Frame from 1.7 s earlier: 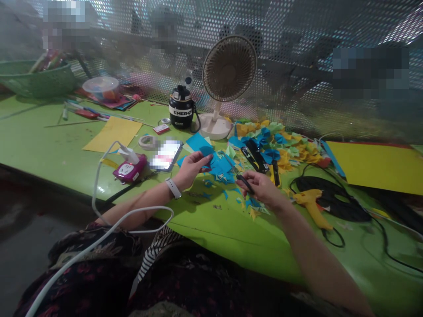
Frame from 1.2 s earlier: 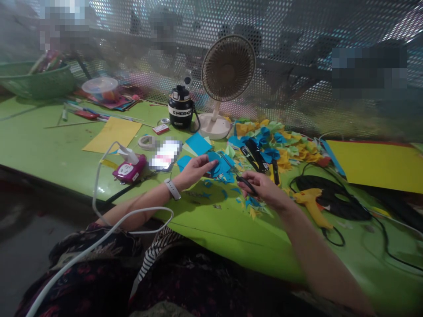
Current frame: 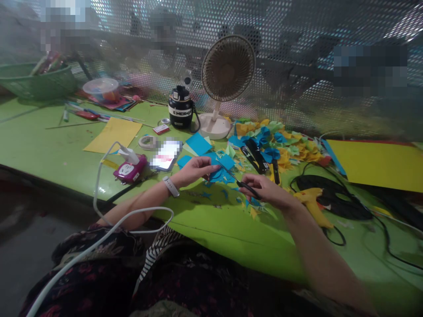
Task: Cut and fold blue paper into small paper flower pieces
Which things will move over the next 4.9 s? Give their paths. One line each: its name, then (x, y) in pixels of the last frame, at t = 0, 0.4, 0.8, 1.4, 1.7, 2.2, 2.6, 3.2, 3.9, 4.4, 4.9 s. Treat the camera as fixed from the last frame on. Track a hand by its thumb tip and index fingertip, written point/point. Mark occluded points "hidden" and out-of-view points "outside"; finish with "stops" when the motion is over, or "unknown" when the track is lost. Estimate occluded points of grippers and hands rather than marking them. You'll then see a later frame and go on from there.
right hand: (235, 191)/(244, 190) (234, 193)/(242, 190) (234, 191)/(241, 190) (233, 190)/(240, 191) (234, 189)/(240, 190) (233, 191)/(240, 191) (233, 190)/(240, 190) (233, 190)/(242, 190) (233, 191)/(243, 190) (234, 191)/(243, 190) (234, 179)/(243, 183)

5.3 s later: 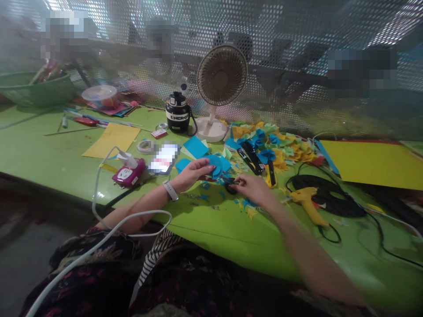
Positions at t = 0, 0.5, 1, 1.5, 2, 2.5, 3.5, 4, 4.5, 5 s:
folded blue paper flower piece: (215, 168) (222, 176) (222, 177) (224, 183) (223, 182) (222, 184) (224, 175) (225, 177) (225, 177) (222, 174)
left hand: (216, 168)/(212, 169) (218, 169)/(216, 173) (220, 172)/(217, 176) (225, 179)/(223, 184) (225, 185)/(219, 187) (226, 188)/(213, 191) (221, 180)/(224, 169) (220, 177)/(222, 173) (220, 178)/(223, 174) (221, 178)/(221, 168)
right hand: (230, 185)/(235, 185) (222, 184)/(223, 183) (223, 184)/(225, 183) (223, 185)/(224, 182) (221, 186)/(225, 184) (225, 181)/(226, 181) (231, 174)/(233, 180) (229, 177)/(232, 179) (229, 178)/(231, 177) (229, 180)/(225, 175)

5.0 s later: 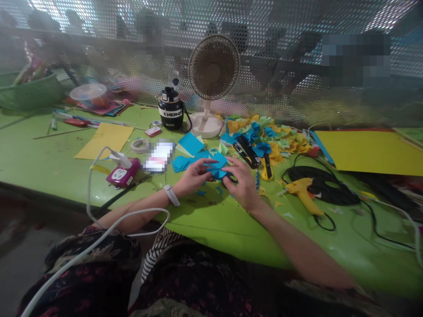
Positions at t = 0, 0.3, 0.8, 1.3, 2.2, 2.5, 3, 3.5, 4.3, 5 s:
left hand: (217, 174)/(217, 164) (217, 174)/(217, 162) (215, 171)/(214, 159) (215, 169)/(213, 158) (216, 175)/(217, 170) (209, 161)/(212, 157) (213, 166)/(214, 161) (211, 177)/(220, 170) (210, 173)/(216, 169) (214, 172)/(216, 170)
right hand: (225, 175)/(221, 171) (225, 175)/(218, 171) (218, 180)/(213, 169) (219, 179)/(217, 162) (225, 174)/(223, 176) (229, 171)/(228, 172) (227, 173)/(226, 174) (225, 174)/(223, 177) (228, 173)/(228, 171) (229, 172)/(228, 167)

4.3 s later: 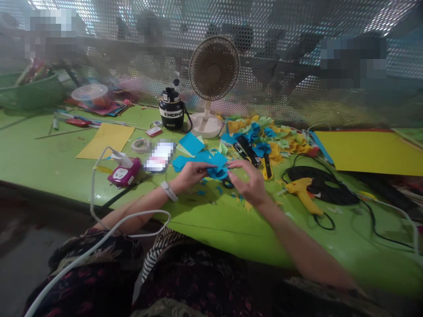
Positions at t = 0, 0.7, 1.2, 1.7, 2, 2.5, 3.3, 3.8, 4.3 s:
left hand: (211, 172)/(217, 169) (215, 172)/(217, 170) (207, 174)/(217, 171) (208, 175)/(218, 171) (208, 176)/(218, 172) (209, 177)/(217, 171) (211, 179)/(218, 169) (217, 198)/(220, 162) (215, 178)/(212, 152)
right hand: (229, 172)/(228, 171) (229, 171)/(228, 167) (225, 176)/(219, 173) (225, 177)/(217, 174) (224, 177)/(217, 176) (222, 180)/(215, 174) (221, 180)/(214, 172) (211, 201)/(213, 164) (220, 178)/(217, 158)

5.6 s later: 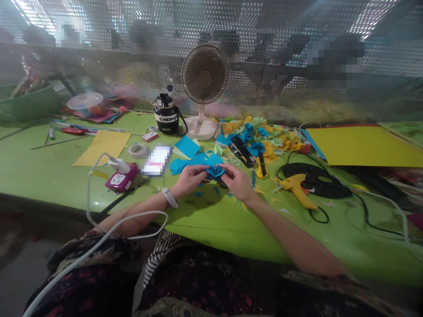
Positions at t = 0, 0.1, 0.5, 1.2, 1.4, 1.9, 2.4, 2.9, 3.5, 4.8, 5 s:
right hand: (219, 174)/(214, 167) (220, 175)/(214, 169) (221, 173)/(214, 169) (215, 178)/(213, 167) (218, 175)/(216, 165) (220, 174)/(218, 174) (218, 174)/(219, 174) (218, 174)/(220, 175) (221, 172)/(221, 173) (217, 175)/(218, 177) (216, 176)/(217, 172)

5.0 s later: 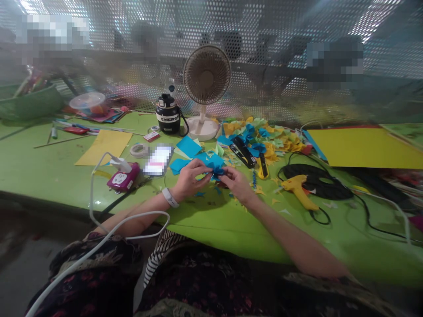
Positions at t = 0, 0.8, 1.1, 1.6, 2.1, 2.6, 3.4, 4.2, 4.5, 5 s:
left hand: (211, 173)/(213, 172) (211, 174)/(215, 173) (211, 174)/(214, 174) (214, 178)/(212, 177) (212, 178)/(213, 176) (212, 178)/(207, 181) (210, 176)/(214, 168) (210, 180)/(212, 179) (214, 182)/(211, 180) (212, 178)/(211, 178)

